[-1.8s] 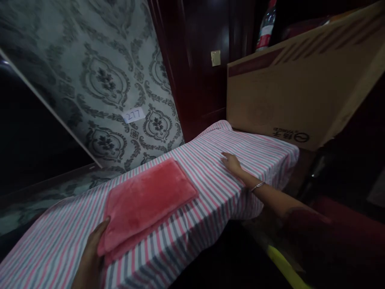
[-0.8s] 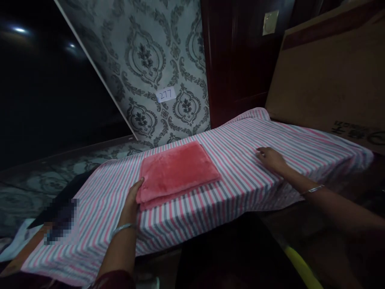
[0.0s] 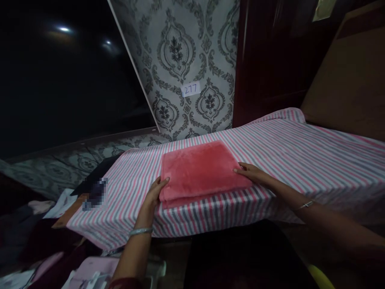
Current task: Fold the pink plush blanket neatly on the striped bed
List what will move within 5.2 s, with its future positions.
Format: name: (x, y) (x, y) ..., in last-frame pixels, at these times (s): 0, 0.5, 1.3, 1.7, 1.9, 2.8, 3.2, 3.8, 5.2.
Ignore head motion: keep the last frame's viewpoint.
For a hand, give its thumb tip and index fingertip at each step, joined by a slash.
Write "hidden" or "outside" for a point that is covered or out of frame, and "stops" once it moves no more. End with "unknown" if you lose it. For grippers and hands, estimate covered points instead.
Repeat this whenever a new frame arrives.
right hand: (232, 168)/(232, 165) (226, 154)/(226, 158) (221, 144)/(219, 149) (216, 143)/(218, 147) (217, 147)/(220, 149) (215, 145)/(216, 150) (227, 146)/(226, 148) unknown

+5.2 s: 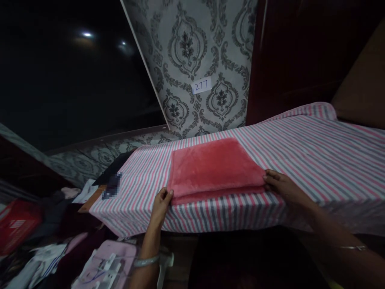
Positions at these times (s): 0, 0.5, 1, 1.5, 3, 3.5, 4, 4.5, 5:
left hand: (175, 191)/(173, 194) (174, 192)/(170, 196) (203, 157)/(199, 150) (202, 158)/(197, 151) (203, 154)/(201, 149) (193, 153)/(189, 149) (186, 152)/(183, 152) (186, 151)/(181, 149) (211, 181)/(207, 168)
right hand: (259, 178)/(265, 181) (258, 176)/(265, 181) (213, 150)/(210, 142) (212, 154)/(211, 147) (208, 152)/(205, 148) (207, 150)/(205, 147) (221, 144)/(221, 145) (222, 146)/(222, 142) (212, 174)/(207, 165)

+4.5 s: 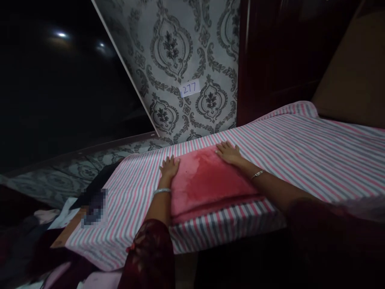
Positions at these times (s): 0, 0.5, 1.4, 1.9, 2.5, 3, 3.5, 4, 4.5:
left hand: (179, 159)/(173, 157) (208, 191)/(203, 177) (167, 206)/(166, 201) (171, 212)/(171, 206) (167, 211)/(170, 212) (165, 201)/(163, 190) (206, 187)/(201, 176) (197, 190)/(187, 179) (185, 176)/(178, 167)
right hand: (216, 151)/(216, 147) (209, 183)/(203, 174) (255, 178)/(251, 173) (256, 192)/(251, 184) (259, 185)/(259, 189) (249, 176)/(244, 166) (209, 183)/(204, 173) (223, 179)/(220, 168) (221, 161)/(217, 153)

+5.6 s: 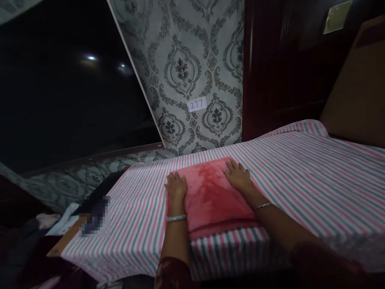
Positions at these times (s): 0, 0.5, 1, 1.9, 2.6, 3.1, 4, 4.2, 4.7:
left hand: (182, 177)/(177, 173) (200, 167)/(199, 161) (204, 171)/(203, 167) (182, 172)/(179, 173) (204, 194)/(198, 181) (209, 211)/(202, 195) (172, 238)/(177, 212) (169, 234)/(176, 211) (169, 231)/(166, 207)
right hand: (225, 169)/(227, 163) (209, 165)/(206, 161) (210, 169)/(207, 166) (225, 161)/(223, 163) (225, 195)/(219, 184) (226, 204)/(220, 193) (265, 217)/(253, 195) (269, 210)/(252, 195) (269, 211)/(260, 194)

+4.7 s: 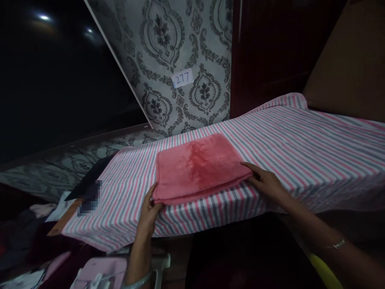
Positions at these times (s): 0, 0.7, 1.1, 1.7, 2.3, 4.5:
pink plush blanket: (199, 167) (197, 166) (212, 167) (218, 172) (205, 156) (210, 169)
left hand: (160, 203)/(156, 183) (158, 180)/(152, 174) (182, 191)/(165, 182) (175, 175)/(167, 174) (169, 172)/(156, 164) (181, 163)/(175, 159)
right hand: (247, 176)/(241, 163) (231, 155)/(228, 144) (250, 140)/(246, 131) (253, 162)/(253, 160) (233, 134)/(232, 129) (230, 153)/(229, 146)

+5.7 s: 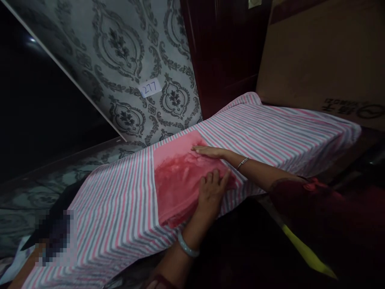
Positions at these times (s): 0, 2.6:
left hand: (219, 186)/(228, 171) (176, 153)/(167, 153)

